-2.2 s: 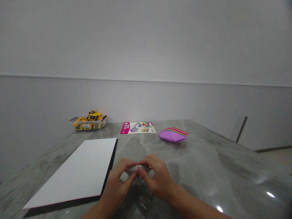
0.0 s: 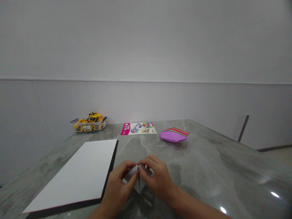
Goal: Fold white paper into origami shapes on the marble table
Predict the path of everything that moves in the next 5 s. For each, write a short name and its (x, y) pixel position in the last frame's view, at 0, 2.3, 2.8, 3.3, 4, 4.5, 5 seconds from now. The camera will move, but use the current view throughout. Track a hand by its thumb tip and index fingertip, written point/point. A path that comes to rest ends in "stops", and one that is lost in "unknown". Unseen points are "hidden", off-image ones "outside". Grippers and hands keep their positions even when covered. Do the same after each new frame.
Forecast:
folded white paper boat: (139, 177) (138, 173) (138, 173) (138, 175) (138, 177) (136, 179) (132, 164)

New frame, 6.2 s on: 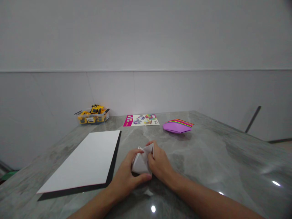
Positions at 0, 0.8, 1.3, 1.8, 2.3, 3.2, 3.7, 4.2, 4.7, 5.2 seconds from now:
folded white paper boat: (143, 160) (140, 157) (140, 157) (139, 162) (140, 159) (140, 155) (140, 155) (141, 161) (138, 177) (140, 183)
left hand: (148, 174)/(143, 153) (139, 160)/(129, 156) (138, 159)/(132, 155) (137, 155)/(133, 155) (135, 153)/(131, 152) (133, 159)/(129, 149) (133, 153)/(126, 151) (130, 155)/(133, 151) (132, 181)/(136, 167) (141, 184)/(137, 179)
right hand: (152, 155)/(147, 147) (144, 148)/(142, 147) (142, 185)/(142, 142) (142, 186)/(140, 144) (139, 181)/(142, 146) (142, 173)/(149, 145) (143, 171)/(152, 145) (147, 183)/(146, 148) (153, 203)/(140, 162) (148, 210)/(141, 165)

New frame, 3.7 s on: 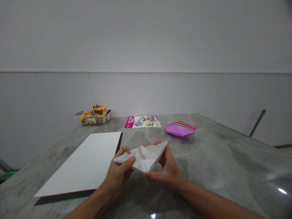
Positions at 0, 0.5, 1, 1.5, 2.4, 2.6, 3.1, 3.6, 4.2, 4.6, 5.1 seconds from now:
folded white paper boat: (143, 158) (144, 166) (141, 183) (143, 189) (146, 178) (147, 174) (141, 176) (142, 178) (146, 168) stops
left hand: (135, 157)/(129, 154) (132, 158)/(135, 154) (135, 187)/(138, 171) (144, 190)/(139, 185) (147, 189)/(145, 181) (147, 182)/(147, 179) (149, 175)/(142, 160) (151, 177)/(153, 190) (151, 178)/(150, 186) (149, 174)/(149, 182) (150, 180)/(146, 191)
right hand: (146, 176)/(155, 148) (151, 190)/(149, 151) (157, 212)/(143, 166) outside/(144, 170) (150, 208)/(150, 162) (147, 194)/(151, 156) (143, 164)/(144, 166) (143, 164)/(145, 165) (147, 157)/(149, 157) (151, 151)/(150, 154) (151, 164)/(146, 157)

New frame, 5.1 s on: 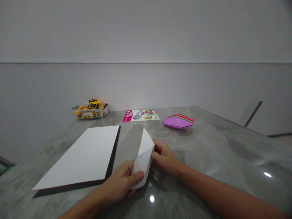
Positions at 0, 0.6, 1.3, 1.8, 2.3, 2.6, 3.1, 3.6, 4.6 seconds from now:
folded white paper boat: (143, 159) (143, 149) (141, 151) (141, 151) (146, 170) (144, 169) (139, 159) (140, 162) (138, 164)
left hand: (148, 171)/(144, 181) (131, 157)/(133, 163) (141, 159)/(139, 146) (150, 168)/(145, 147) (150, 167)/(154, 158) (147, 161)/(154, 174) (139, 168)/(136, 149) (138, 167)/(142, 166) (139, 167)/(135, 176)
right hand: (149, 155)/(144, 149) (151, 151)/(154, 127) (140, 163)/(135, 152) (140, 158)/(134, 152) (145, 150)/(143, 139) (146, 149)/(143, 136) (146, 165)/(141, 145) (146, 164)/(141, 163) (147, 163)/(145, 168)

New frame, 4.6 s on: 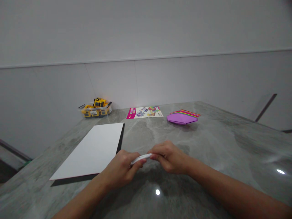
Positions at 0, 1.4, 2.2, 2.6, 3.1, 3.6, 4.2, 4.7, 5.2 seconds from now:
folded white paper boat: (142, 158) (145, 154) (145, 156) (141, 153) (147, 166) (142, 167) (142, 166) (149, 145) (141, 147)
left hand: (144, 161)/(140, 169) (145, 159)/(147, 146) (143, 162)/(148, 155) (140, 143)/(145, 159) (150, 158)/(155, 157) (147, 155)/(149, 160) (148, 157)/(147, 155) (141, 158)/(145, 142) (140, 146)/(138, 138)
right hand: (151, 157)/(149, 162) (155, 160)/(143, 147) (157, 158)/(149, 157) (159, 133)/(153, 136) (149, 148)/(151, 149) (149, 152)/(142, 149) (148, 153)/(143, 149) (156, 135)/(153, 132) (153, 138)/(149, 147)

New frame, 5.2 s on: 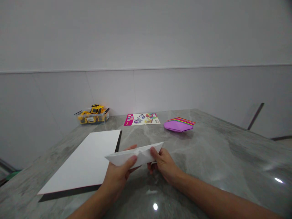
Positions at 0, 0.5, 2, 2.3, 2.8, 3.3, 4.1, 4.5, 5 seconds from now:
folded white paper boat: (138, 156) (139, 154) (142, 153) (139, 152) (138, 155) (139, 153) (133, 162) (135, 170) (136, 176)
left hand: (137, 156)/(135, 147) (135, 152)/(136, 169) (138, 159)/(139, 171) (135, 154)/(138, 151) (133, 153)/(136, 151) (129, 149)/(134, 157) (130, 152)/(128, 144) (134, 156)/(134, 148) (135, 158)/(138, 155)
right hand: (149, 147)/(146, 156) (148, 148)/(147, 159) (158, 145)/(163, 163) (153, 151)/(156, 172) (154, 151)/(152, 167) (148, 155)/(149, 173) (143, 187)/(140, 171) (146, 161)/(139, 156) (137, 174)/(139, 168)

